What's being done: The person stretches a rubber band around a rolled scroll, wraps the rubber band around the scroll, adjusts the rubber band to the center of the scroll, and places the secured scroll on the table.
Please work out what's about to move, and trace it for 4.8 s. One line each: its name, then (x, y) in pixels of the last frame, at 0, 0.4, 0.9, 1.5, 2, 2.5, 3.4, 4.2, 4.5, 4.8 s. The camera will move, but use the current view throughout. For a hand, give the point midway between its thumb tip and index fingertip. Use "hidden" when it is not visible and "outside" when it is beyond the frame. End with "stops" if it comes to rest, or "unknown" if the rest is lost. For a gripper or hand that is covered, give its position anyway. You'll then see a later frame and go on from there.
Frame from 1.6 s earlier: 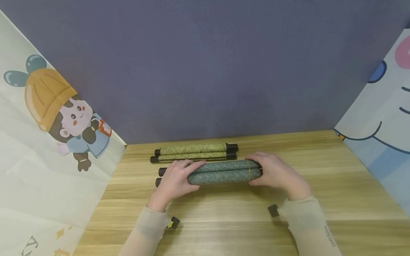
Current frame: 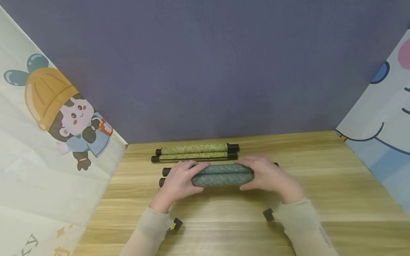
right hand: (240, 176) (238, 178) (247, 175) (250, 175) (249, 176) (248, 177) (248, 177) (242, 178) (237, 181) (236, 182)

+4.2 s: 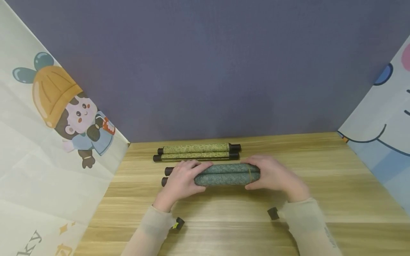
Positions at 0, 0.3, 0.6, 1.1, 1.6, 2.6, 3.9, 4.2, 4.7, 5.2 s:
blue-green rolled scroll: (222, 174) (223, 176) (223, 177) (222, 176) (225, 177) (228, 180) stops
yellow rubber band: (250, 174) (249, 175) (249, 175) (248, 175) (247, 176) (250, 179) (249, 178) (247, 179) (243, 179) (243, 179)
right hand: (245, 175) (240, 178) (240, 179) (244, 177) (248, 178) (249, 182) (247, 181) (236, 184) (241, 181) (245, 181)

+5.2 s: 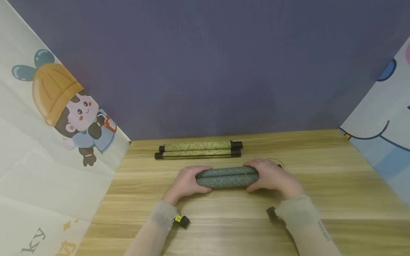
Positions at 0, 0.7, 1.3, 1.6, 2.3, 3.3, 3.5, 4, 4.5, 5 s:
right hand: (247, 178) (246, 178) (246, 178) (246, 178) (245, 178) (239, 178) (242, 177) (244, 178) stops

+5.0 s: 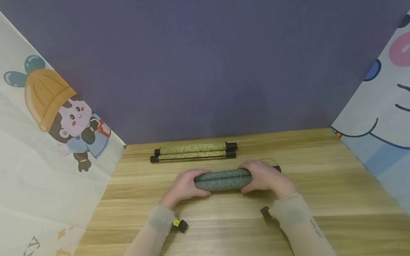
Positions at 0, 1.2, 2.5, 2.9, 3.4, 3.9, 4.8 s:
blue-green rolled scroll: (229, 180) (233, 183) (238, 176) (237, 176) (237, 176) (237, 173) (243, 175)
left hand: (212, 184) (215, 187) (221, 181) (220, 181) (220, 181) (218, 178) (223, 179)
right hand: (241, 180) (233, 187) (243, 178) (242, 179) (244, 179) (241, 177) (229, 181)

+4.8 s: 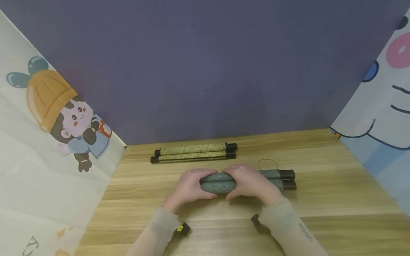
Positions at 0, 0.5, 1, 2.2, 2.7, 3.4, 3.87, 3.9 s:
right hand: (225, 187) (233, 186) (236, 187) (243, 191) (242, 190) (233, 193) stops

